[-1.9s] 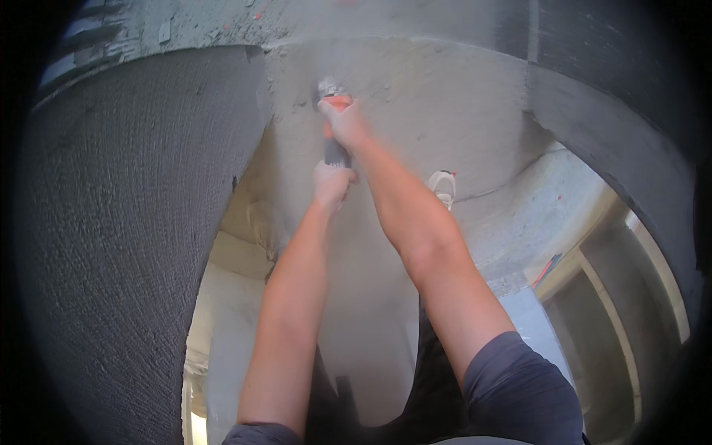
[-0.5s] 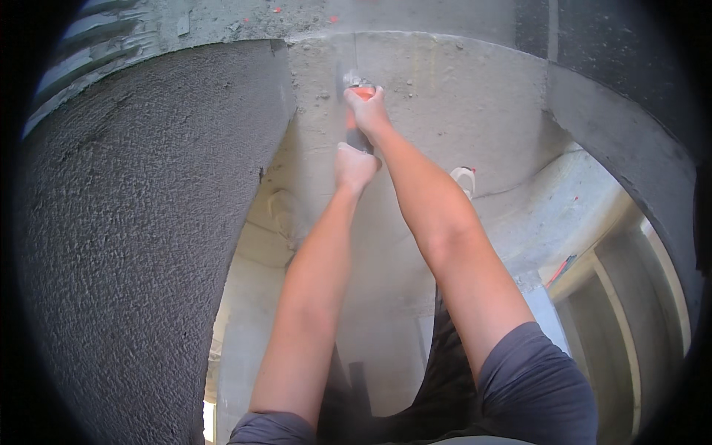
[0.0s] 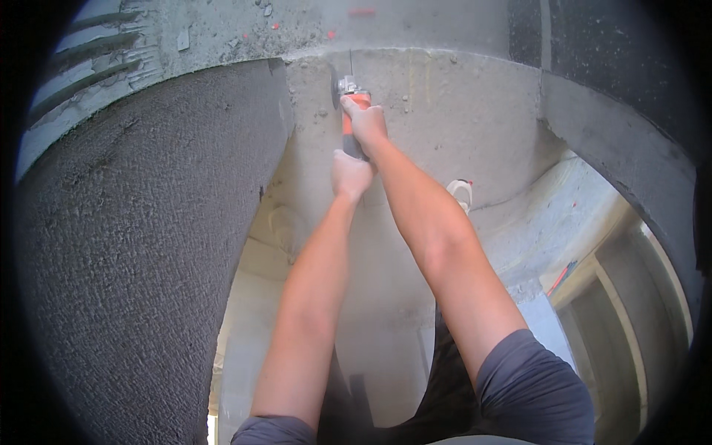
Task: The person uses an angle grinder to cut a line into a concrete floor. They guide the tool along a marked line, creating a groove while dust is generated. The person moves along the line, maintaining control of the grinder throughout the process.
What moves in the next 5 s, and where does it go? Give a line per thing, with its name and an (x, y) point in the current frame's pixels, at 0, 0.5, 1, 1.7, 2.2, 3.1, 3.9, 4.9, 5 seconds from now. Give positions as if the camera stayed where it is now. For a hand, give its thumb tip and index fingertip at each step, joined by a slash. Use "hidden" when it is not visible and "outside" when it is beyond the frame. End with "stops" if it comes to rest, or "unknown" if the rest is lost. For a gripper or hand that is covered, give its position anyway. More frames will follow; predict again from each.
orange and black angle grinder: (353, 118) (353, 115) (353, 110) (354, 101) (355, 99) (356, 94) (352, 95) (367, 118) (366, 112)
left hand: (373, 154)/(364, 166) (370, 163)/(363, 164) (368, 161)/(361, 158) (370, 152)/(363, 148) (372, 150)/(359, 145) (373, 146)/(366, 142) (373, 143)/(362, 120) (381, 167)/(368, 161) (380, 160)/(366, 153)
right hand: (341, 100)/(365, 110) (342, 96)/(360, 103) (339, 89)/(361, 97) (338, 81)/(360, 88) (339, 79)/(365, 84) (340, 76)/(359, 80) (338, 72)/(355, 78) (357, 95)/(375, 99) (356, 90)/(374, 94)

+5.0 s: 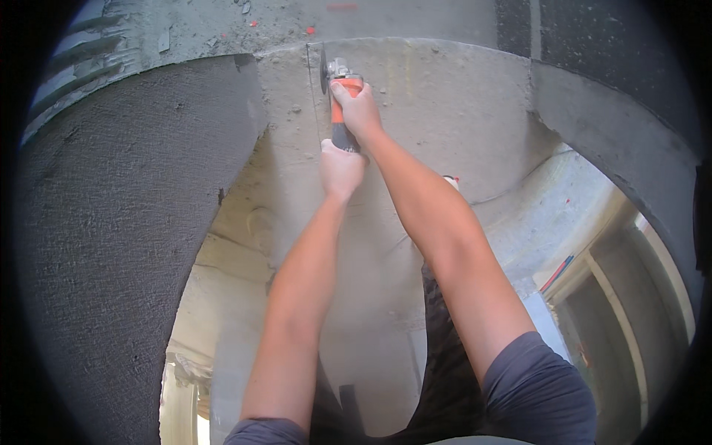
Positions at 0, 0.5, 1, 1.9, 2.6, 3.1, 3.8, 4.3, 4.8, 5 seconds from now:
orange and black angle grinder: (344, 107) (342, 85) (344, 85) (369, 218) (364, 234) (362, 233) (359, 221) (359, 218) (355, 187) (355, 186)
left hand: (359, 157)/(345, 151) (360, 128)/(356, 136) (362, 135)/(356, 137) (369, 312)/(357, 294) (381, 269)/(364, 264) (377, 271)/(362, 264) (375, 261)/(369, 258) (375, 259)/(366, 254) (369, 232)/(359, 229) (371, 234)/(364, 228)
right hand: (333, 84)/(353, 89) (329, 66)/(351, 72) (330, 68)/(353, 72) (359, 197)/(365, 195) (355, 220)/(369, 216) (352, 219)/(362, 216) (349, 207)/(357, 205) (348, 203)/(357, 200) (343, 169)/(362, 171) (341, 173)/(358, 175)

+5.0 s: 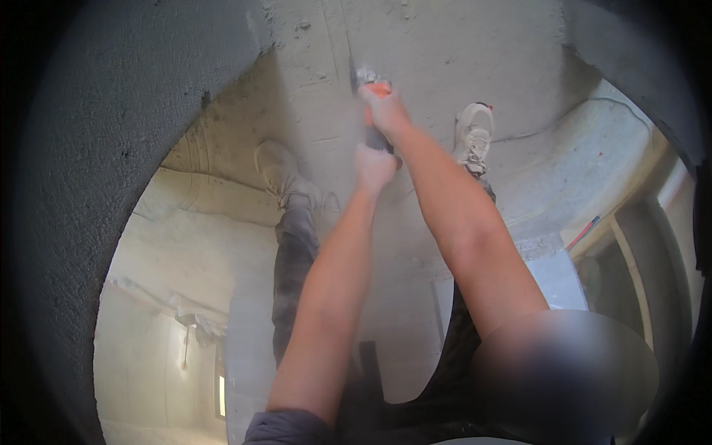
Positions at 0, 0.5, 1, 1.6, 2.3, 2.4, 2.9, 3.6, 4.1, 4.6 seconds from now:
orange and black angle grinder: (375, 109) (377, 127) (376, 132) (375, 130) (376, 143) (378, 127) (375, 109) (373, 86) (372, 66) (369, 54)
left hand: (395, 163)/(386, 157) (397, 180)/(390, 175) (395, 183)/(385, 177) (393, 183)/(387, 179) (394, 190)/(387, 187) (394, 180)/(383, 174) (395, 163)/(385, 160) (393, 142)/(384, 139) (386, 117)/(380, 113) (389, 107)/(382, 102)
right hand: (359, 93)/(378, 99) (363, 110)/(388, 110) (363, 116)/(374, 119) (360, 112)/(386, 116) (364, 128)/(370, 130) (364, 112)/(375, 115) (360, 89)/(375, 94) (355, 67)/(378, 72) (354, 48)/(364, 52) (353, 36)/(366, 41)

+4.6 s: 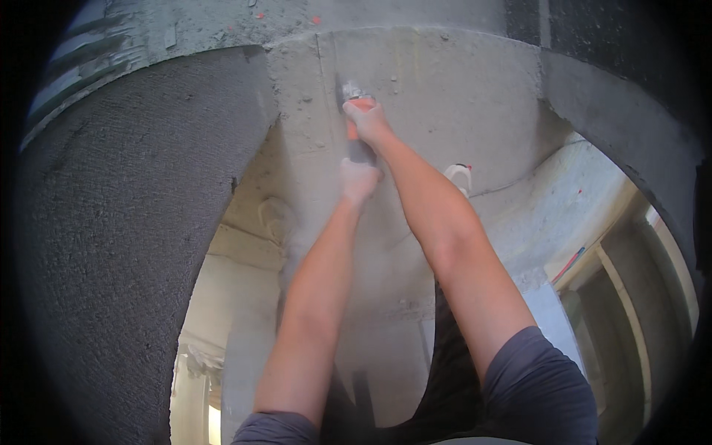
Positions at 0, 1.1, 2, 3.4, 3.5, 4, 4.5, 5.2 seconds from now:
orange and black angle grinder: (358, 123) (362, 154) (362, 229) (363, 225) (360, 224) (360, 226) (360, 222) (358, 202)
left hand: (375, 174)/(370, 169) (379, 204)/(373, 200) (377, 269)/(364, 263) (376, 268)/(371, 256) (376, 268)/(369, 254) (375, 265)/(369, 247) (377, 254)/(369, 251) (374, 246)/(366, 240)
right hand: (344, 106)/(356, 108) (345, 139)/(354, 139) (351, 214)/(365, 211) (352, 210)/(365, 209) (350, 210)/(367, 209) (352, 211)/(367, 209) (348, 207)/(364, 203) (345, 186)/(358, 184)

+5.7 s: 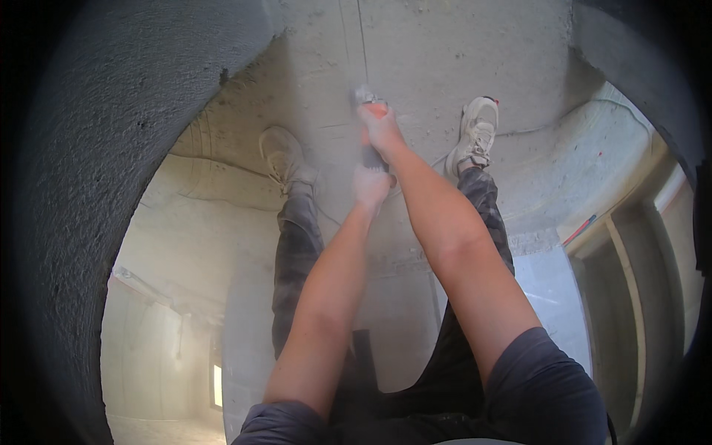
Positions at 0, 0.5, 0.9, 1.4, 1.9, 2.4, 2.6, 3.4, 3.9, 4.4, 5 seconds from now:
orange and black angle grinder: (372, 129) (370, 124) (370, 126) (374, 154) (372, 148) (370, 143) (370, 139) (372, 136) (372, 139) (373, 158) (370, 140)
left hand: (392, 173)/(385, 174) (391, 172)/(383, 174) (390, 163)/(372, 171) (393, 186)/(377, 194) (392, 182)/(376, 188) (387, 188)/(375, 187) (387, 187)/(375, 183) (385, 186)/(376, 183) (386, 189)/(378, 186) (388, 202)/(376, 198) (383, 177)/(379, 186)
right hand: (361, 111)/(375, 112) (358, 107)/(383, 105) (360, 113)/(386, 107) (361, 136)/(383, 132) (360, 131)/(386, 125) (356, 125)/(388, 119) (356, 122)/(388, 115) (357, 116)/(388, 112) (358, 120)/(391, 116) (362, 141)/(386, 136) (358, 117)/(371, 117)

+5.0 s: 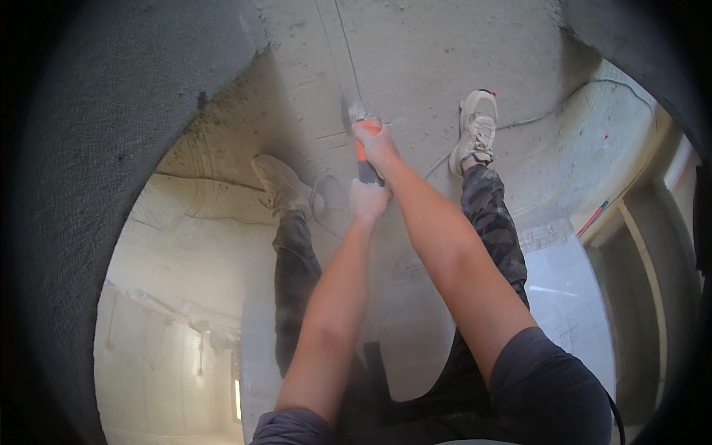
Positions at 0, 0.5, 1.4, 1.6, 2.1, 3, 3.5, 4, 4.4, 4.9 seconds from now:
orange and black angle grinder: (367, 145) (370, 149) (366, 127) (368, 140) (364, 126) (373, 105) (363, 119) (356, 101) (356, 104) (359, 110)
left hand: (384, 181)/(381, 191) (390, 195)/(381, 195) (386, 171)/(377, 175) (386, 184)/(374, 181) (385, 177)/(373, 174) (390, 158)/(375, 154) (386, 171)/(371, 165) (378, 154)/(366, 151) (380, 157)/(369, 155) (383, 161)/(374, 160)
right hand: (352, 122)/(366, 121) (356, 133)/(372, 131) (351, 110)/(373, 108) (351, 117)/(369, 114) (350, 108)/(371, 107) (347, 85)/(361, 85) (346, 100)/(373, 99) (339, 81)/(367, 83) (339, 85)/(368, 88) (342, 91)/(366, 94)

